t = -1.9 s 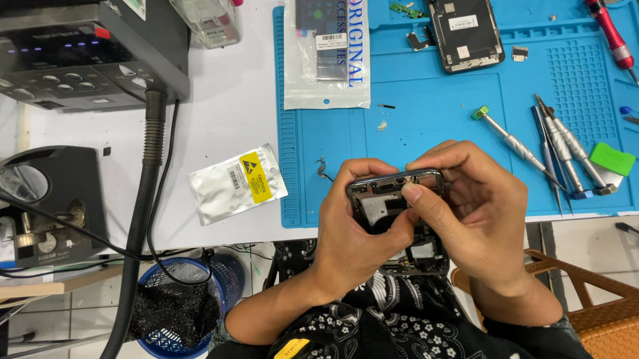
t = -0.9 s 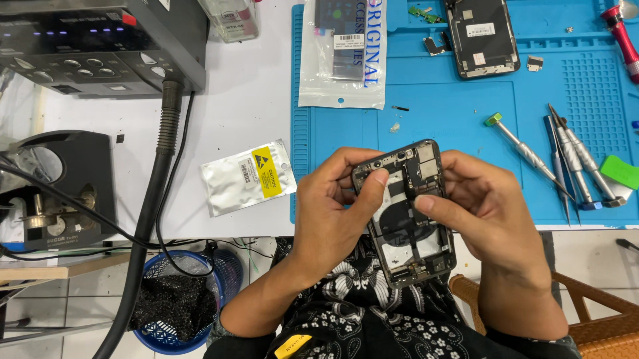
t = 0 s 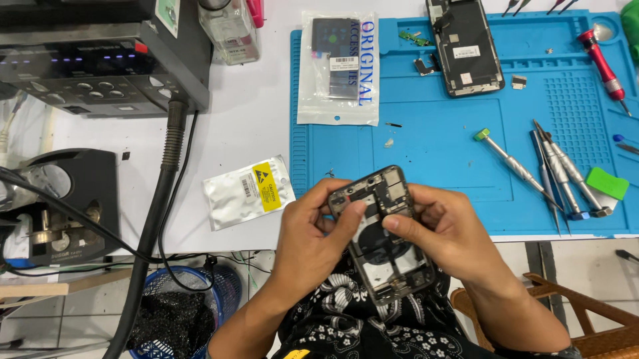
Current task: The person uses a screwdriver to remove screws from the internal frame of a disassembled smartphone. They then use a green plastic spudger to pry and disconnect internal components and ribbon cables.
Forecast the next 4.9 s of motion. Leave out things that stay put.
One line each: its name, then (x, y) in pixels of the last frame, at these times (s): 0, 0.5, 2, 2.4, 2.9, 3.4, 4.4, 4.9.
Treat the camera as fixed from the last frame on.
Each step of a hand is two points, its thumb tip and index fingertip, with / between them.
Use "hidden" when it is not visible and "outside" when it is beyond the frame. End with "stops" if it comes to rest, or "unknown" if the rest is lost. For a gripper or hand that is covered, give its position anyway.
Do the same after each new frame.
open smartphone chassis with exposed internals: (383, 234) (365, 223) (362, 226) (365, 220) (375, 193) (290, 177) (361, 202) (385, 203)
black smartphone display panel: (464, 44) (464, 44) outside (418, 10) stops
left hand: (363, 204)/(365, 196) (334, 190)/(332, 172) (338, 196)/(338, 176) (340, 201)/(332, 168) (341, 183)/(325, 142) (248, 176)/(224, 145) (330, 186)/(324, 148) (365, 195)/(356, 144)
right hand: (386, 222)/(374, 201) (473, 107)/(511, 73) (442, 32)/outside (479, 49)/(480, 30) (442, 120)/(433, 116) (470, 142)/(463, 133) (415, 121)/(417, 118) (395, 184)/(389, 178)

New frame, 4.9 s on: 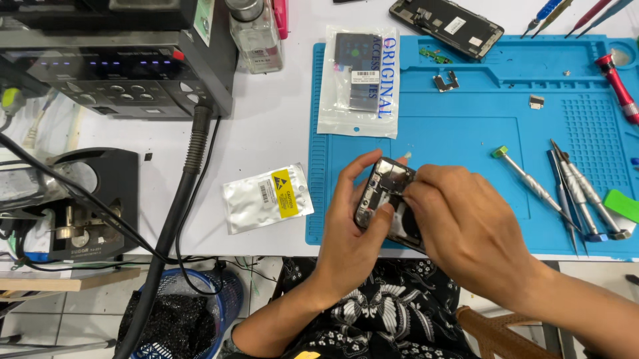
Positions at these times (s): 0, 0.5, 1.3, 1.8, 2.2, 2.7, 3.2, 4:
open smartphone chassis with exposed internals: (407, 212) (401, 214) (406, 215) (403, 214) (401, 218) (412, 221) (427, 231) (427, 238)
left hand: (388, 204)/(381, 154) (389, 210)/(383, 159) (392, 211)/(388, 161) (392, 205)/(387, 160) (388, 198)/(386, 162) (391, 208)/(392, 171) (399, 228)/(396, 187) (400, 234)/(396, 192)
right hand: (419, 194)/(412, 188) (407, 196)/(404, 189) (412, 198)/(410, 194) (406, 196)/(411, 196) (405, 204)/(410, 200) (411, 217)/(420, 210) (420, 225)/(429, 189) (422, 241)/(432, 196)

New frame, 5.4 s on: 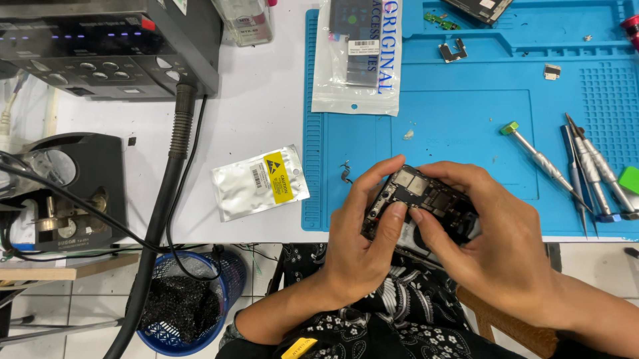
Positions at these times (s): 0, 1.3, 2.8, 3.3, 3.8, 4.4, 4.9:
open smartphone chassis with exposed internals: (424, 214) (408, 215) (412, 219) (412, 219) (410, 232) stops
silver screwdriver with green cap: (544, 165) (544, 165) (496, 95) (506, 96) (498, 148) (494, 146) (495, 138)
left hand: (399, 206)/(398, 162) (375, 186)/(358, 150) (380, 190)/(382, 150) (381, 191)/(383, 148) (387, 193)/(399, 151) (386, 193)/(391, 145) (385, 192)/(394, 149)
right hand: (420, 213)/(430, 168) outside (481, 95)/(487, 94) (492, 99)/(494, 98) (478, 158)/(481, 144) (472, 157)/(473, 142) (475, 147)/(479, 132)

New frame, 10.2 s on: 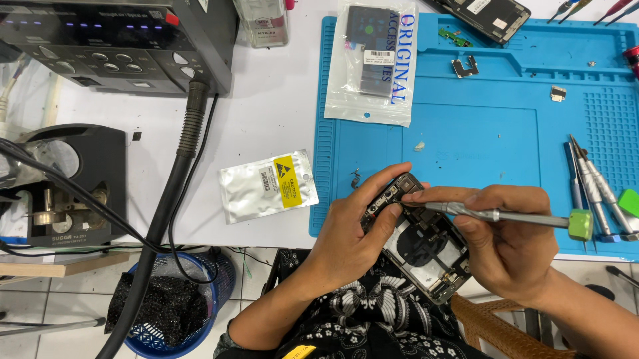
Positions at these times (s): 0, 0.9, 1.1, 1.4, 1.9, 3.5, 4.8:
silver screwdriver with green cap: (496, 214) (473, 233) (464, 238) (465, 227) (467, 224) (570, 162) (500, 123)
left hand: (401, 205)/(410, 164) (399, 203)/(411, 163) (398, 203)/(410, 164) (396, 204)/(408, 165) (397, 205)/(406, 164) (386, 199)/(391, 152) (401, 208)/(409, 155)
right hand: (465, 220)/(478, 207) (440, 231)/(441, 218) (435, 242)/(429, 224) (444, 237)/(452, 197) (455, 242)/(466, 221) (574, 182)/(564, 168) (506, 106)/(505, 104)

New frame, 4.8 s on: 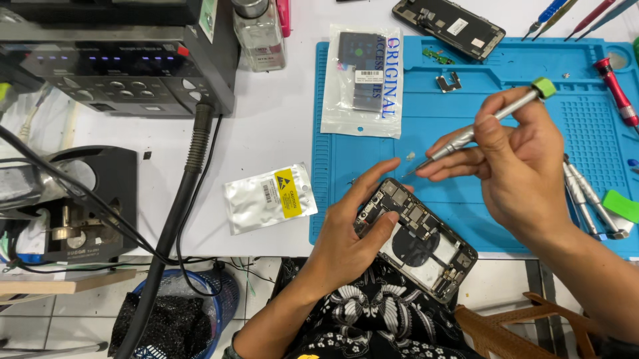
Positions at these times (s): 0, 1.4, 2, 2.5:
right hand: (483, 114)/(483, 113) (484, 129)/(480, 124) (484, 129)/(480, 125) (490, 131)/(487, 126)

